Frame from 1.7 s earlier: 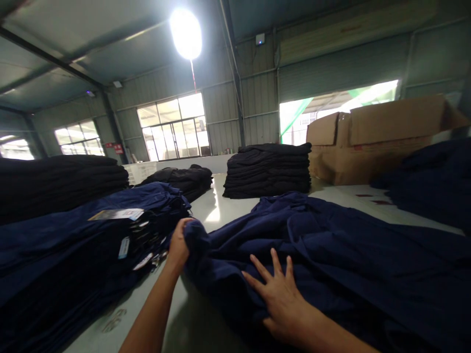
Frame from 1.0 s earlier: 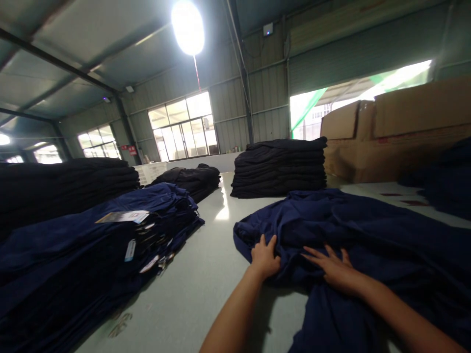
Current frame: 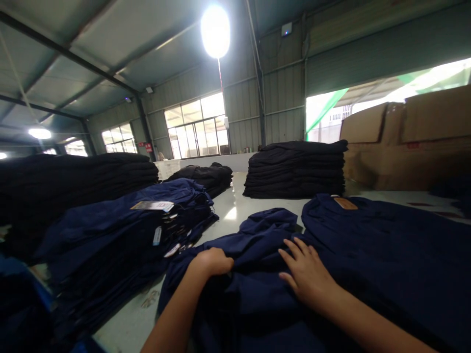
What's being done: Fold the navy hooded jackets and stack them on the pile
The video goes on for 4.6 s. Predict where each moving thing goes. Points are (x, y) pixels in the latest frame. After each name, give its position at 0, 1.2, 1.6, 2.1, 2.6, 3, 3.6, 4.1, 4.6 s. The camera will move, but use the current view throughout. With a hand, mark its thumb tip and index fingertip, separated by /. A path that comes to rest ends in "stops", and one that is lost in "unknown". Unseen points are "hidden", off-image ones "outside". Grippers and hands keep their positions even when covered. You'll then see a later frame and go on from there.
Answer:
navy hooded jacket: (254, 289) (276, 282) (278, 285) (274, 273) (278, 272) (271, 268) (264, 269) (273, 270) (273, 268)
left hand: (230, 262)/(224, 264) (237, 245)/(243, 241) (230, 265)/(221, 248) (228, 242)/(224, 234) (228, 264)/(231, 246) (230, 247)/(221, 222) (228, 228)/(224, 215) (260, 265)/(250, 252) (229, 257)/(239, 241)
right hand: (282, 271)/(278, 250) (275, 265)/(274, 245) (281, 289)/(283, 264) (251, 249)/(256, 235) (259, 253)/(262, 239) (255, 262)/(257, 244) (262, 248)/(262, 225) (274, 244)/(263, 232) (299, 222)/(294, 205)

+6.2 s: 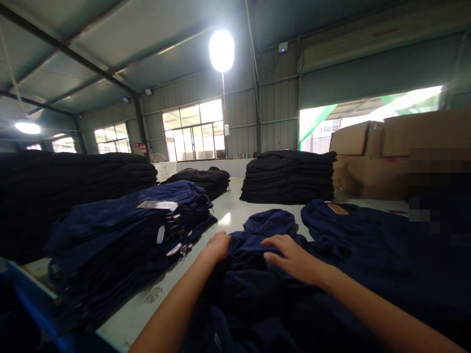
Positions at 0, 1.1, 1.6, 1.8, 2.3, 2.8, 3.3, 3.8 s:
navy hooded jacket: (265, 294) (259, 279) (259, 287) (255, 285) (249, 271) (250, 269) (256, 273) (260, 274)
left hand: (224, 253)/(230, 251) (239, 281)/(232, 259) (242, 282)/(232, 249) (239, 296)/(232, 267) (215, 234)/(223, 226) (215, 228)/(218, 223) (253, 262)/(249, 244) (254, 271)/(251, 247)
right hand: (266, 256)/(261, 246) (297, 261)/(281, 246) (265, 262)/(258, 239) (267, 276)/(263, 259) (264, 244)/(262, 246) (271, 228)/(268, 224) (262, 259)/(263, 245) (299, 261)/(293, 254)

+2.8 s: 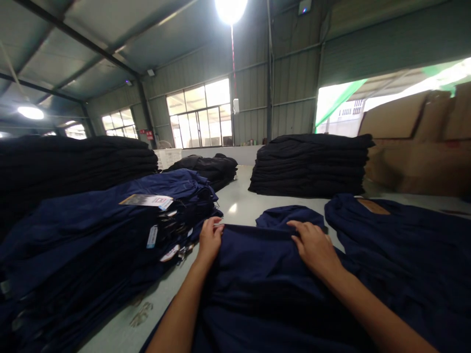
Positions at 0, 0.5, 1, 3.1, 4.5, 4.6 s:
navy hooded jacket: (265, 289) (273, 292) (277, 294) (277, 288) (274, 279) (274, 284)
left hand: (219, 230)/(224, 222) (269, 280)/(262, 251) (271, 293)/(265, 255) (271, 295)/(259, 256) (268, 270)/(260, 234) (276, 272)/(265, 240)
right hand: (295, 235)/(289, 229) (281, 274)/(281, 252) (333, 282)/(322, 268) (290, 304)/(289, 262) (285, 274)/(281, 235) (290, 272)/(283, 239)

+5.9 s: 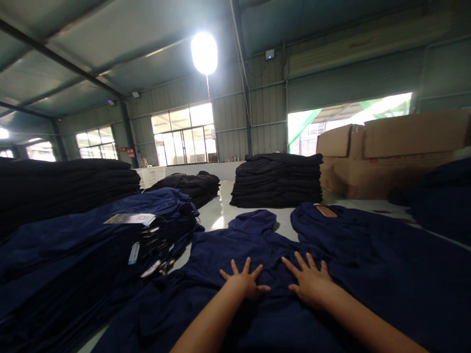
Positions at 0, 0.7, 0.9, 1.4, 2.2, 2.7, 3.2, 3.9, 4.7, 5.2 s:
navy hooded jacket: (247, 292) (248, 284) (247, 284) (248, 285) (248, 286) (250, 286) (256, 286) (258, 291) (259, 293) (259, 289)
left hand: (274, 291)/(263, 264) (309, 288)/(304, 264) (303, 285)/(303, 272) (317, 272)/(308, 261) (288, 259)/(288, 251) (299, 268)/(292, 258) unknown
right hand: (296, 288)/(284, 257) (323, 244)/(310, 242) (313, 257)/(298, 248) (309, 244)/(297, 233) (307, 243)/(299, 245) (316, 249)/(317, 261) (306, 249)/(298, 240) (337, 291)/(326, 290) (311, 268)/(302, 272) (320, 241)/(317, 244)

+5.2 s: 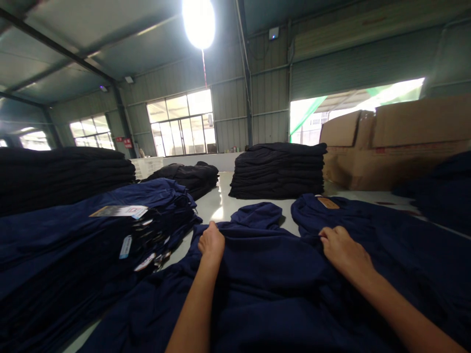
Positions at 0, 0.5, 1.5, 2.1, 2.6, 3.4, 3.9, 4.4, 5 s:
navy hooded jacket: (258, 284) (254, 286) (254, 285) (254, 286) (253, 286) (254, 285) (254, 286) (256, 290) (241, 292)
left hand: (217, 232)/(216, 229) (214, 242)/(216, 238) (233, 255)/(229, 248) (216, 245)/(219, 239) (220, 243)/(220, 234) (245, 253)/(229, 238) (243, 256)/(227, 237) (246, 257)/(228, 241) (228, 269)/(230, 254)
right hand: (324, 235)/(320, 238) (308, 252)/(307, 252) (312, 282)/(298, 277) (287, 278)/(278, 254) (286, 284)/(275, 257) (314, 288)/(277, 255) (309, 275)/(292, 271) (277, 286)/(272, 262) (254, 258)/(259, 251)

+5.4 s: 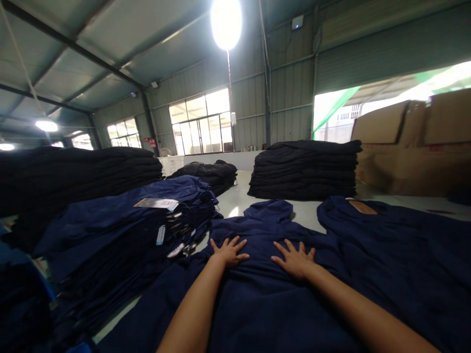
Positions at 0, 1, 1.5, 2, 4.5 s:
navy hooded jacket: (263, 284) (268, 278) (275, 276) (275, 267) (274, 263)
left hand: (250, 255)/(247, 241) (254, 240)/(253, 239) unknown
right hand: (272, 255)/(276, 242) (286, 239)/(288, 235) (291, 226)/(292, 228) (307, 216)/(306, 212) unknown

